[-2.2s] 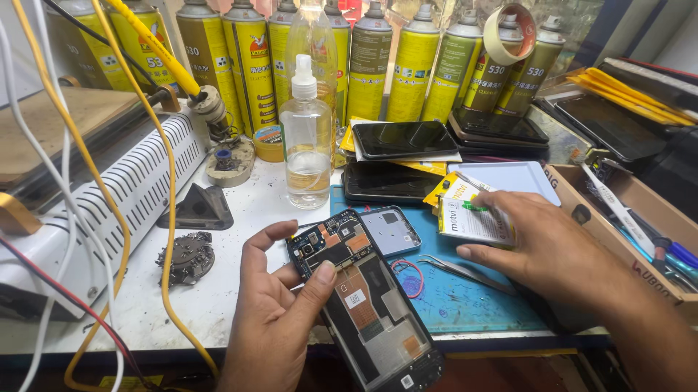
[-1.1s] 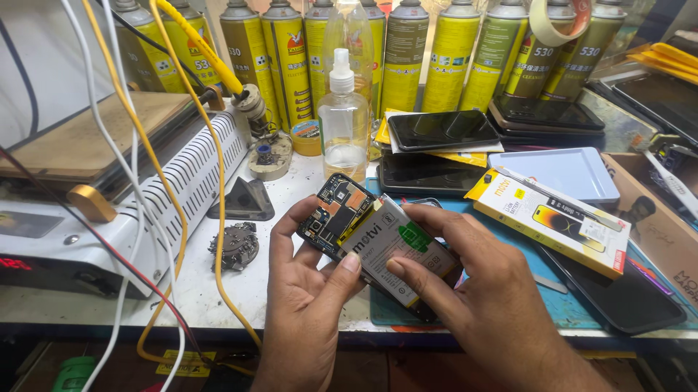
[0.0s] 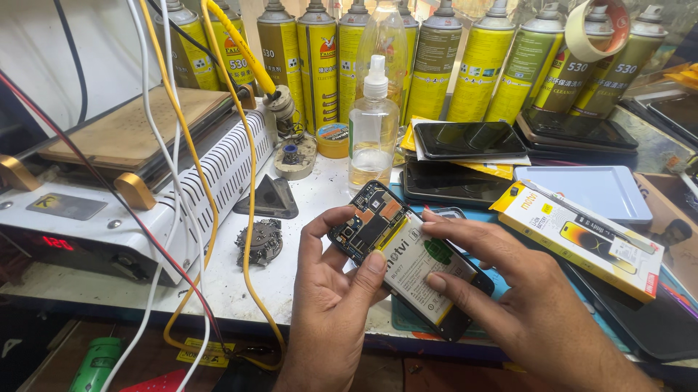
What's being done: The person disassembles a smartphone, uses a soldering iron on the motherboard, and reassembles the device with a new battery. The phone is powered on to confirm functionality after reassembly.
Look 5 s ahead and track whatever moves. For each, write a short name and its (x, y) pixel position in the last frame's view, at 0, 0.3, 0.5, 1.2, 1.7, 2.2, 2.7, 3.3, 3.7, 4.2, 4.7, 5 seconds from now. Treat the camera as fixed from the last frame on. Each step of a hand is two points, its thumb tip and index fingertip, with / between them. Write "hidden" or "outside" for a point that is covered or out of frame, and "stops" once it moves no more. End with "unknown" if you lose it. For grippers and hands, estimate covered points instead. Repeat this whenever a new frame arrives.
black realme smartphone without back cover: (409, 259) (404, 258) (410, 263) (419, 286) (418, 286) (417, 288) (389, 256) (396, 263) (374, 266) (377, 294) (382, 307) (380, 311)
white motvi battery with green tab: (421, 269) (421, 269) (423, 275) (433, 309) (429, 311) (429, 315) (407, 276) (416, 278) hidden hidden hidden hidden
left hand: (377, 255)/(352, 206) (375, 257)/(348, 209) (383, 261)/(352, 210) (401, 283)/(378, 216) (403, 288)/(380, 221) (400, 289)/(378, 222) (374, 261)/(338, 205) (371, 258)/(355, 197) (346, 249)/(353, 230) (342, 239)/(364, 214) (370, 248)/(378, 233) (378, 254)/(379, 235)
right hand: (435, 288)/(427, 230) (454, 271)/(435, 231) (457, 270)/(438, 245) (437, 250)/(431, 238) (439, 249)/(431, 241) (434, 251)/(427, 246) (388, 327)/(419, 226) (432, 325)/(392, 244) (429, 322)/(386, 285) (416, 324)/(398, 295) (427, 320)/(422, 316) (425, 314)/(423, 323)

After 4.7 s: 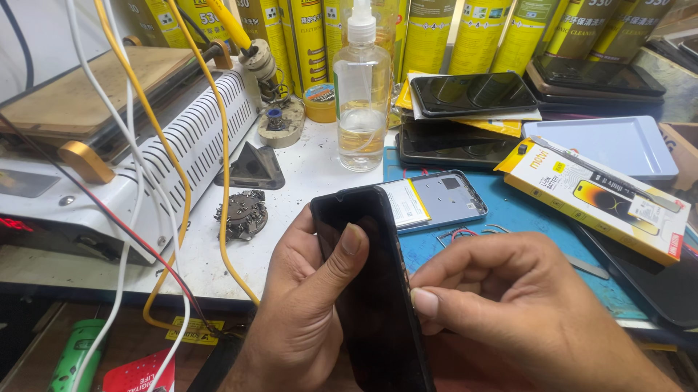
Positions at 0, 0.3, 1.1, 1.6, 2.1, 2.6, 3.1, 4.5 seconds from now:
black realme smartphone without back cover: (373, 290) (371, 294) (374, 298) (376, 298) (382, 297) (383, 297) (383, 299) (423, 200)
left hand: (355, 225)/(368, 206) (365, 231)/(369, 208) (367, 228)/(367, 195) (371, 231)/(367, 197) (370, 230)/(364, 205) (372, 229)/(366, 207) (375, 233)/(366, 206) (397, 246)/(386, 184)
right hand: (425, 301)/(420, 296) (422, 295)/(421, 304) (424, 296)/(418, 297) (427, 289)/(417, 289) (431, 289)/(425, 287) (434, 291)/(428, 287) (434, 291)/(428, 290) (458, 227)/(436, 206)

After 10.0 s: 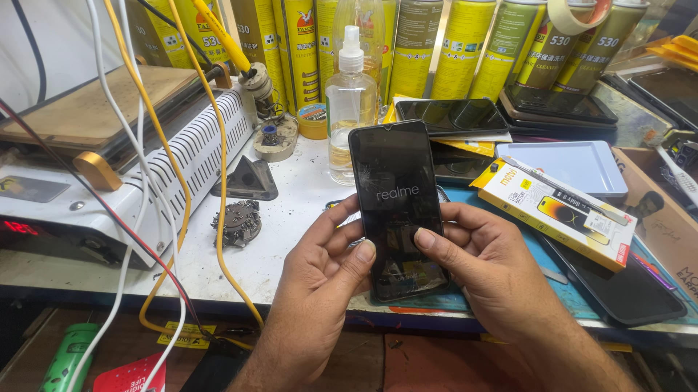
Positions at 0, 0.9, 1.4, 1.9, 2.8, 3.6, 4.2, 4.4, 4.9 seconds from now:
black realme smartphone without back cover: (399, 210) (399, 210) (398, 209) (398, 209) (375, 181) (407, 263) (418, 277) stops
white motvi battery with green tab: hidden hidden hidden hidden hidden (404, 278) (414, 293) stops
left hand: (369, 242)/(369, 195) (371, 244)/(369, 200) (369, 243)/(369, 200) (370, 242)/(368, 197) (374, 259)/(371, 198) (396, 264)/(417, 253) (408, 279)/(430, 270) (412, 284)/(430, 280) (407, 280)/(430, 272)
right hand: (426, 236)/(410, 217) (426, 236)/(411, 219) (425, 237)/(412, 216) (426, 236)/(412, 215) (395, 268)/(389, 210) (446, 226)/(423, 218) (434, 232)/(419, 218) (430, 238)/(419, 227) (451, 221)/(420, 227)

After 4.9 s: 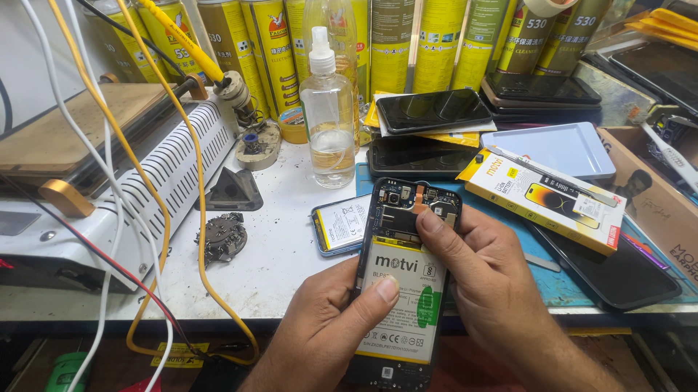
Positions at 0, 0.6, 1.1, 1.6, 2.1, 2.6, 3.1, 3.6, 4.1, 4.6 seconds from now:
black realme smartphone without back cover: (405, 283) (415, 290) (417, 290) (416, 290) (419, 291) (398, 273) (366, 226) (441, 184) (408, 184) (404, 197)
white motvi battery with green tab: (401, 301) (410, 309) (411, 311) (412, 310) (414, 312) (398, 289) (377, 243) hidden hidden hidden
left hand: (389, 285)/(415, 273) (397, 293)/(420, 290) (396, 292)/(421, 292) (398, 295)/(421, 287) (397, 298)/(422, 285) (384, 278)/(409, 264) (336, 257)/(378, 213) (369, 262)/(366, 206) (366, 213)/(363, 181) (370, 198)/(401, 191)
right hand: (431, 220)/(402, 228) (433, 219)/(408, 236) (415, 242)/(404, 236) (459, 221)/(435, 207) (461, 224)/(435, 213) (436, 222)/(414, 205) (374, 311)/(393, 189) (498, 190)/(420, 176) (463, 189)/(399, 189) (451, 205)/(401, 187)

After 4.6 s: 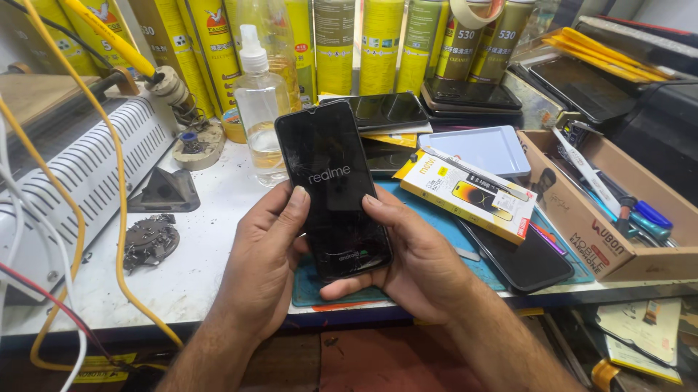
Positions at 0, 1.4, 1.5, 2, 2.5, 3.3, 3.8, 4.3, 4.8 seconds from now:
left hand: (298, 191)/(330, 185) (287, 191)/(326, 197) (287, 193)/(327, 199) (297, 195)/(329, 196) (300, 198)/(330, 197) (295, 197)/(321, 185) stops
right hand: (373, 197)/(333, 182) (363, 202)/(325, 188) (362, 200)/(324, 193) (363, 201)/(325, 193) (364, 203)/(328, 189) (359, 203)/(323, 192) (359, 202)/(323, 186) (355, 218)/(324, 193) (355, 218)/(328, 195)

